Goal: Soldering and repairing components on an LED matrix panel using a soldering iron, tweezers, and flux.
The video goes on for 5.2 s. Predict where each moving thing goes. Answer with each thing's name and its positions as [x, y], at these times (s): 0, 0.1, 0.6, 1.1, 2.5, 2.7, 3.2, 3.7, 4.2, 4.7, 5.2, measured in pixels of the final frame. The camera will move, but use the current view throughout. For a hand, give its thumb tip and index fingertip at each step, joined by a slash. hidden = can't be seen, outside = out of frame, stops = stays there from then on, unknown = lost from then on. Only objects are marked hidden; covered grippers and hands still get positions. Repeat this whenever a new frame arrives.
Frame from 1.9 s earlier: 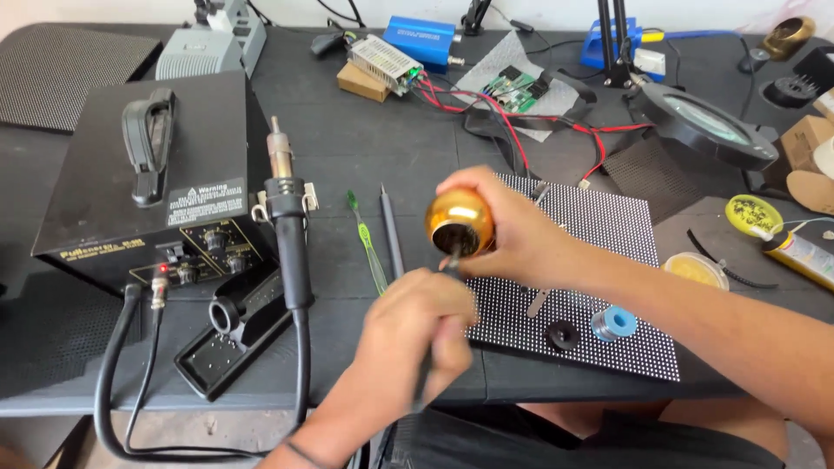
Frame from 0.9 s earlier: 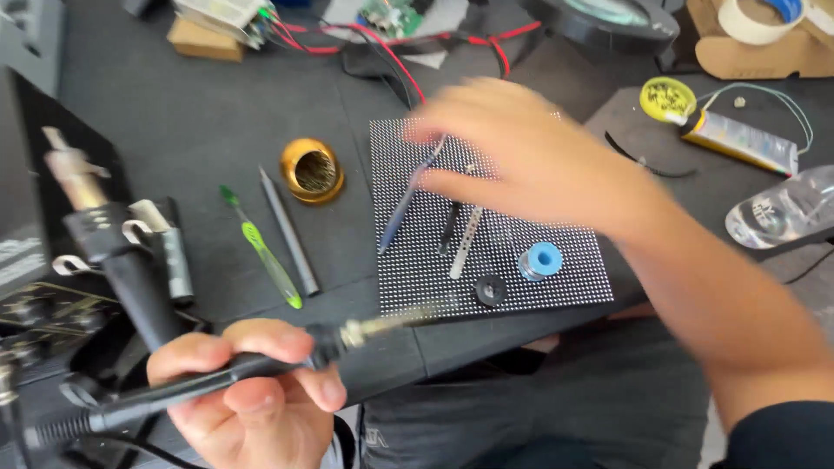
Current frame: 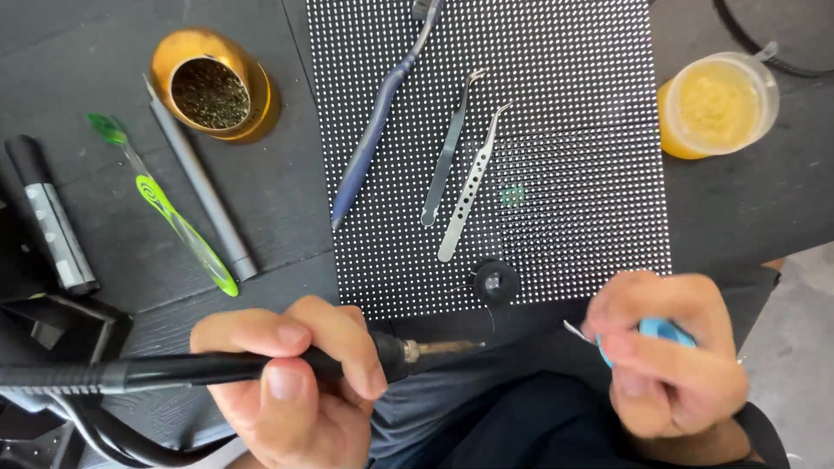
black soldering iron: [261, 366] [273, 356] [301, 309] [343, 300] [327, 295] [330, 288] [330, 285] [330, 290] [332, 291] [331, 287] [331, 282]
blue solder wire spool: [649, 339] [664, 352] [595, 362] [568, 370] [557, 371] [557, 372] [558, 373] [557, 367] stops
left hand: [285, 367]/[290, 349] [285, 351]/[308, 334] [317, 306]/[332, 297] [325, 291]/[340, 298] [332, 300]/[352, 273] [322, 282]/[344, 279] [326, 287]/[352, 270] [325, 285]/[345, 288] [326, 288]/[344, 285] [324, 282]/[342, 285] [330, 273]/[345, 278]
right hand: [632, 355]/[614, 343] [608, 366]/[596, 351] [546, 344]/[556, 346] [523, 338]/[548, 338] [511, 329]/[536, 341] [514, 327]/[535, 341] [521, 327]/[539, 344] [516, 325]/[537, 339] [520, 320]/[534, 339] [516, 321]/[535, 343] [523, 320]/[535, 341]

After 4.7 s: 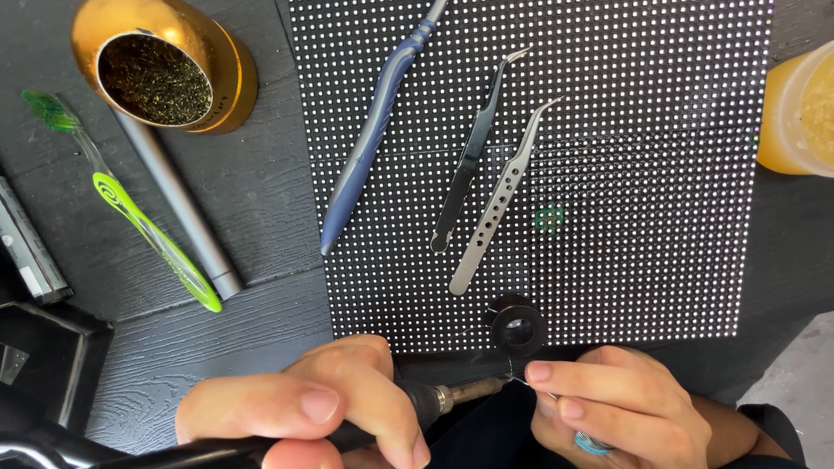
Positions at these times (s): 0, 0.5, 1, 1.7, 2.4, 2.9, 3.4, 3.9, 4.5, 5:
black soldering iron: [287, 446] [286, 442] [278, 446] outside outside outside outside [237, 468] [283, 429] [289, 418]
blue solder wire spool: [593, 440] [592, 439] [597, 442] outside [692, 69] [686, 54] stops
silver perforated tweezers: [502, 197] [502, 197] [502, 197] [502, 197] [502, 197] [448, 274] outside [599, 435] [591, 423] [590, 422]
left hand: [269, 464]/[310, 418] [278, 448]/[313, 412] [280, 453]/[317, 413] outside/[285, 420] outside/[275, 443] outside/[274, 452] outside/[296, 425] [277, 465]/[305, 414] [299, 428]/[331, 392] [281, 438]/[326, 382]
right hand: [545, 368]/[569, 409] [554, 365]/[569, 405] [562, 382]/[577, 408] [805, 379]/[727, 308] [614, 104]/outside [528, 164]/[469, 186] outside [558, 409]/[576, 417] [558, 407]/[556, 415] [561, 397]/[552, 414]

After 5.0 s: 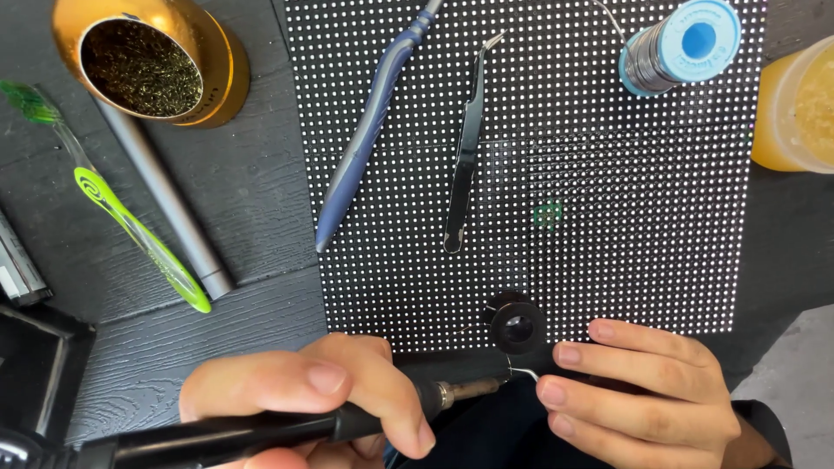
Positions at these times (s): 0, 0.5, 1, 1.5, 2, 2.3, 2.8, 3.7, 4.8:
black soldering iron: [274, 430] [286, 396] [290, 395] [292, 398] [291, 397] [288, 397] stops
left hand: [263, 453]/[316, 387] [287, 418]/[313, 348] [282, 413]/[312, 350] [290, 421]/[314, 352] [287, 418]/[312, 350] [285, 414]/[313, 354] [283, 411]/[319, 341] [299, 410]/[316, 335] [289, 402]/[316, 335]

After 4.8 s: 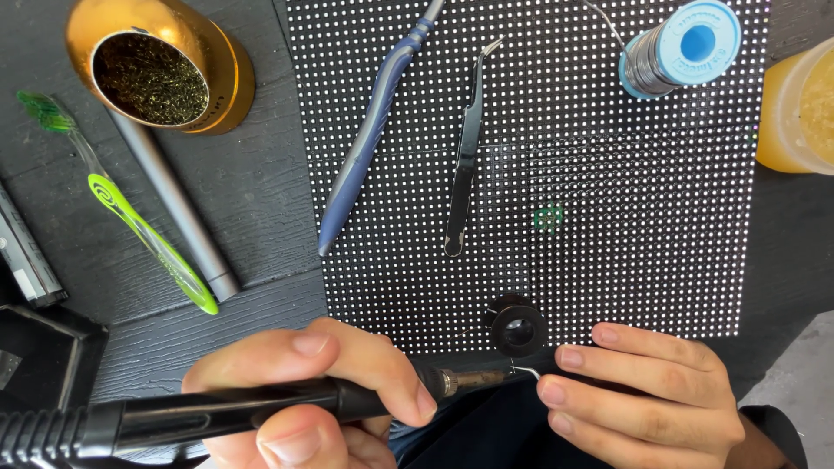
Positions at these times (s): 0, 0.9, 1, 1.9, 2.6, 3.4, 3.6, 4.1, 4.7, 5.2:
left hand: [279, 406]/[311, 339] [286, 420]/[315, 352] [290, 421]/[315, 347] [284, 424]/[314, 354] [288, 431]/[315, 351] [288, 431]/[315, 351] [290, 427]/[316, 349] [295, 426]/[319, 349] [299, 433]/[325, 349] [294, 434]/[322, 350]

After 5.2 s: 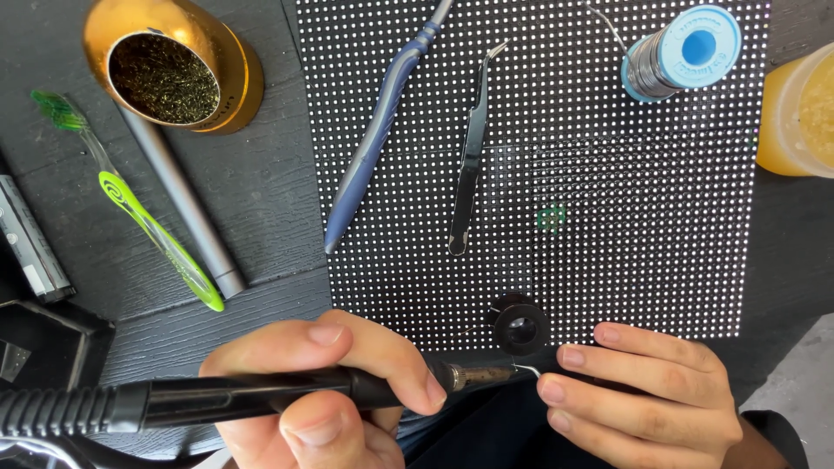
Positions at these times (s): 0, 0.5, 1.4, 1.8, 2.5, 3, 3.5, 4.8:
black soldering iron: [289, 391] [288, 391] [285, 393] [284, 394] [288, 393] [289, 394] [288, 393] outside
left hand: [299, 418]/[325, 341] [303, 417]/[329, 340] [300, 416]/[323, 345] [298, 419]/[324, 343] [302, 418]/[325, 346] [302, 418]/[325, 346] [303, 417]/[326, 343] outside/[310, 444]

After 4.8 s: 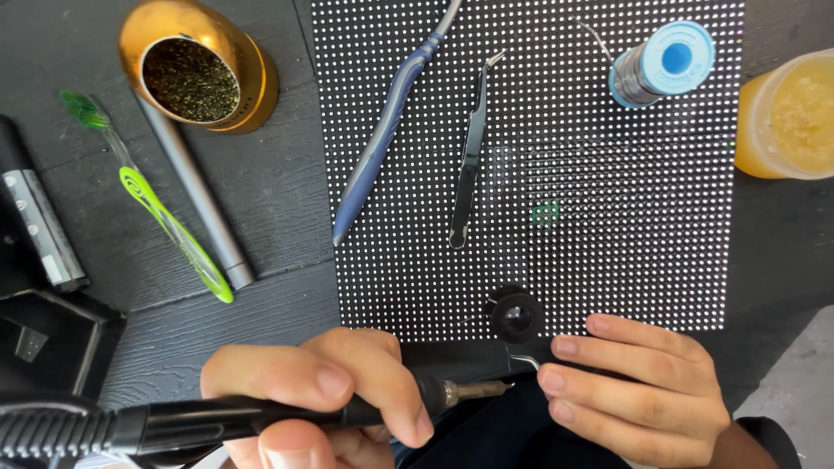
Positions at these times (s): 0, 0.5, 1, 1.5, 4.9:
black soldering iron: [287, 416] outside hidden outside hidden
silver perforated tweezers: [596, 412] outside outside hidden hidden
right hand: [556, 398]/[555, 404] outside/[640, 466] outside unknown

